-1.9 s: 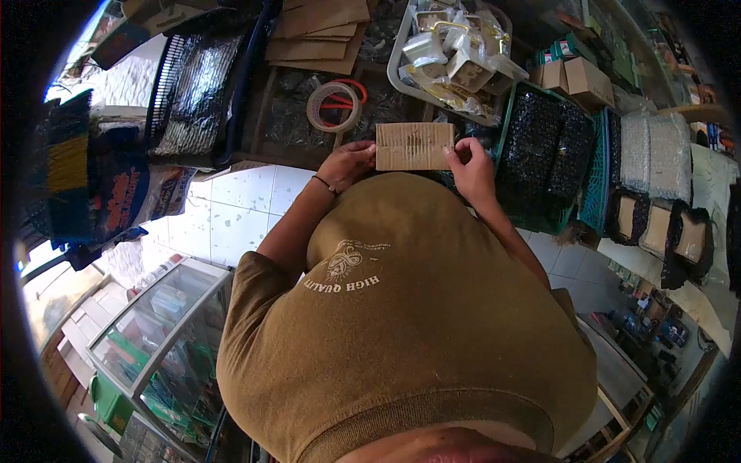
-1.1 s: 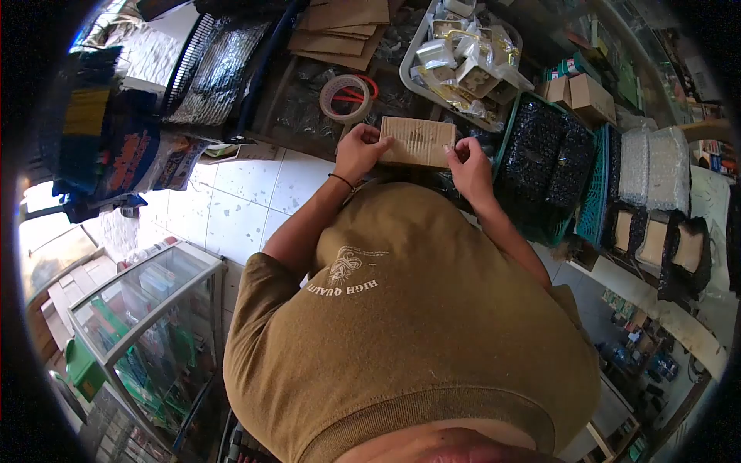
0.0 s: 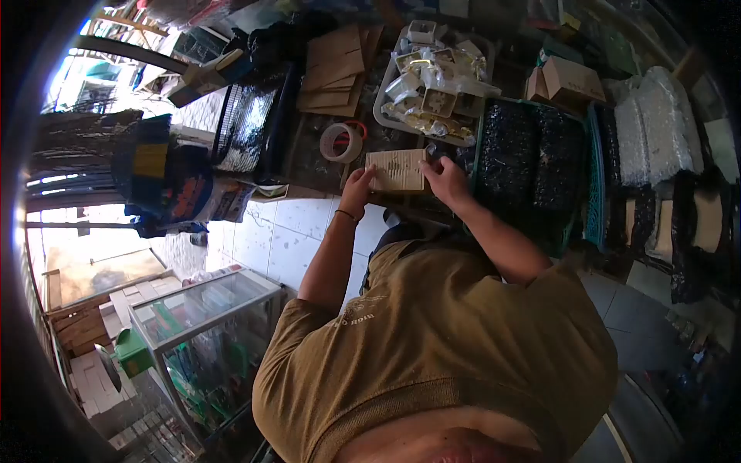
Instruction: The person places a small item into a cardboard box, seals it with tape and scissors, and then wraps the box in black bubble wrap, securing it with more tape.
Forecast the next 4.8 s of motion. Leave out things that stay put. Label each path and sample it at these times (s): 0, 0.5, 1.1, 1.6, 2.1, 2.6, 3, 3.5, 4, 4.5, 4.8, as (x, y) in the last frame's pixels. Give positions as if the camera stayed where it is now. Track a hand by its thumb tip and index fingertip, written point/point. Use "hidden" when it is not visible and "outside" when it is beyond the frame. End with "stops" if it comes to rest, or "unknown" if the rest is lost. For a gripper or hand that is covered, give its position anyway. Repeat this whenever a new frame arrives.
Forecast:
small cardboard box: (396, 170) (394, 176) (377, 159) (383, 162) (386, 168) (396, 173) (402, 172) (375, 171) (328, 159) stops
roll of clear tape: (340, 142) (340, 142) (340, 142) (340, 142) (340, 142) (340, 142) (340, 142) (340, 142) (341, 141) (307, 148) (308, 149)
left hand: (370, 165)/(375, 168) (361, 160)/(372, 158) (358, 173)/(353, 152) (362, 173)/(359, 159) (369, 176)/(366, 158) (379, 174)/(384, 167) (383, 173)/(383, 163) (356, 175)/(360, 167) (297, 168)/(301, 165) (282, 147)/(285, 140) (283, 144)/(288, 142)
right hand: (420, 163)/(435, 171) (434, 166)/(434, 174) (423, 184)/(434, 166) (428, 186)/(436, 173) (422, 178)/(432, 169) (428, 181)/(436, 174) (431, 181)/(439, 173) (433, 173)/(443, 165) (323, 164)/(326, 154) (283, 154)/(294, 146) (282, 155)/(294, 148)

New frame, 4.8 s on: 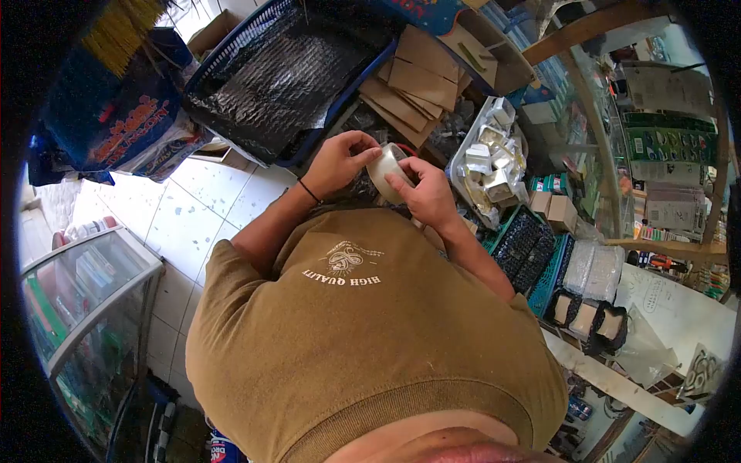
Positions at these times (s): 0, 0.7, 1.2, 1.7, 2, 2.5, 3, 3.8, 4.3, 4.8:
roll of clear tape: (391, 172) (386, 173) (387, 173) (384, 175) (384, 175) (386, 178) (384, 178) (377, 185) (381, 192) (384, 192)
orange-handled scissors: (400, 159) (400, 159) (400, 159) (400, 159) (400, 159) (400, 159) (400, 159) (398, 164) (409, 169) (418, 172)
right hand: (388, 177)/(395, 171) (380, 173)/(388, 169) (384, 174)/(390, 169) (383, 175)/(391, 171) (383, 176)/(391, 171) (385, 179)/(391, 175) (384, 181)/(389, 176) (412, 144)/(406, 148) (389, 165)/(395, 151) (416, 179)/(427, 159)

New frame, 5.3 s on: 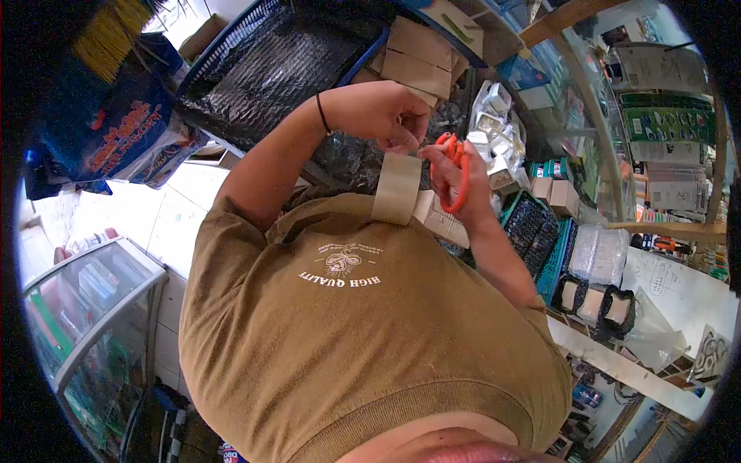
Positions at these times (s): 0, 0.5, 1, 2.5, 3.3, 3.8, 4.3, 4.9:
orange-handled scissors: (453, 155) (459, 149) (462, 147) (481, 179) (473, 174) stops
left hand: (416, 150)/(409, 141) (423, 150)/(419, 140) (427, 148)/(420, 144) (425, 145)/(418, 144) (425, 149)/(416, 149) (424, 150)/(418, 151) (424, 151)/(417, 152) (427, 116)/(425, 139)
right hand: (430, 151)/(438, 153) (430, 144)/(437, 147) (430, 144)/(441, 147) (476, 213)/(484, 178) (468, 204)/(485, 176) (466, 205)/(484, 179) (464, 205)/(485, 183) (462, 204)/(485, 176)

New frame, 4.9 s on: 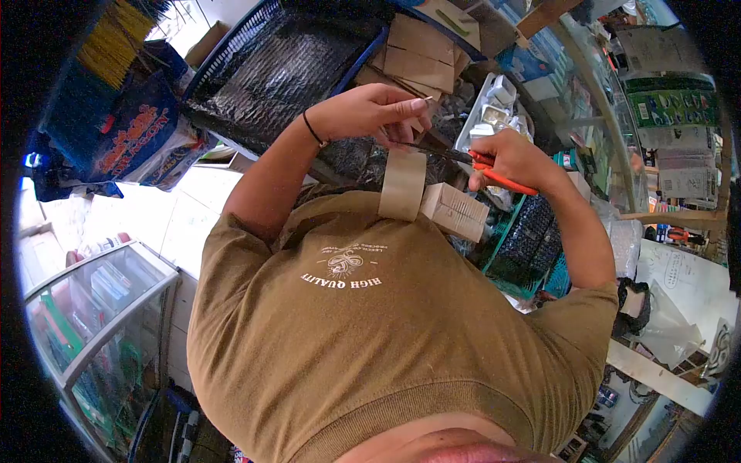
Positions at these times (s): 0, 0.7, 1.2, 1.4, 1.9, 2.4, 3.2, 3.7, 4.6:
roll of clear tape: (402, 185) (402, 180) (400, 179) (396, 180) (384, 180) (379, 177) (391, 191) (410, 147) (431, 157)
orange-handled scissors: (475, 160) (467, 158) (471, 142) (442, 144) (385, 137) (390, 148) stops
left hand: (424, 103)/(425, 128) (399, 97)/(416, 126) (390, 101)/(412, 129) (377, 105)/(404, 133) (332, 119)/(376, 129) (312, 116)/(361, 124) (329, 139)/(367, 137) (387, 179)/(351, 140) (466, 204)/(469, 187)
right hand: (466, 192)/(489, 164) (462, 192)/(488, 160) (462, 166)/(489, 148) (428, 155)/(453, 147) (376, 148)/(392, 138) (395, 177)/(399, 159) (400, 201)/(399, 194) (403, 171)/(407, 163) (509, 247)/(505, 243)

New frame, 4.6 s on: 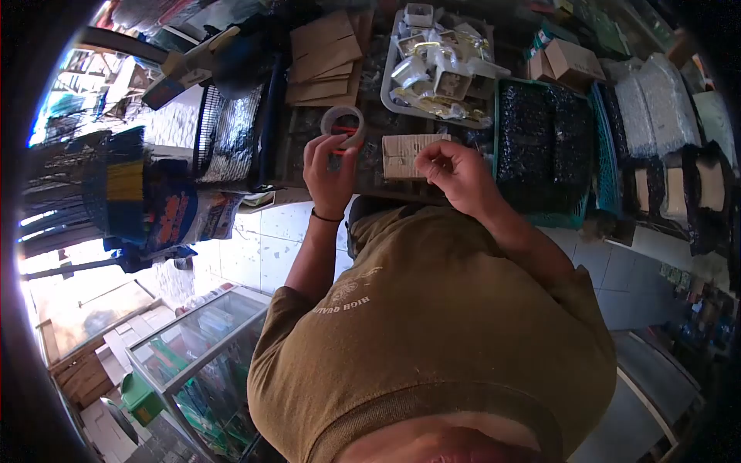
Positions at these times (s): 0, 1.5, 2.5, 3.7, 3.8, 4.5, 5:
left hand: (356, 150)/(342, 135) (417, 142)/(416, 141) (379, 154)/(375, 154) (385, 154)/(381, 151) (385, 154)/(380, 152) (388, 151)/(380, 153) (387, 153)/(373, 148)
right hand: (418, 167)/(419, 166) (490, 200)/(488, 193) (443, 150)/(454, 147) (439, 153)/(450, 150) stops

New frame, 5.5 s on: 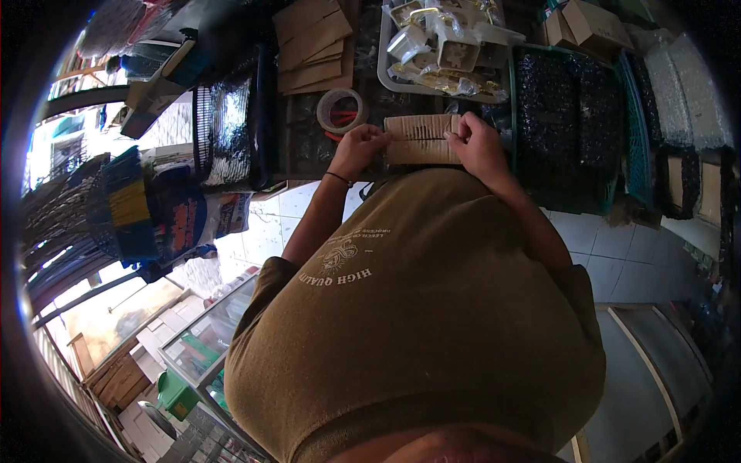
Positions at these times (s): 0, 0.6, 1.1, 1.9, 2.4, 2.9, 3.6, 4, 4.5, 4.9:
small cardboard box: (423, 140) (423, 140) (423, 139) (438, 138) (440, 137) (438, 136) (432, 137) (425, 135) stops
left hand: (387, 135)/(383, 139) (382, 132)/(385, 139) (378, 136)/(387, 139) (401, 136)/(402, 139) (405, 134)/(398, 134) (402, 130)/(400, 130) (389, 127)/(393, 125) (410, 217)/(435, 149) (283, 301)/(371, 308) (295, 239)/(320, 192)
right hand: (449, 134)/(465, 133) (448, 134)/(466, 134) (448, 133)/(466, 133) (471, 133)/(480, 119) (473, 131)/(483, 121) (474, 133)/(481, 122) (466, 135)/(477, 125) (416, 203)/(391, 153) (396, 267)/(319, 271) (307, 238)/(290, 211)

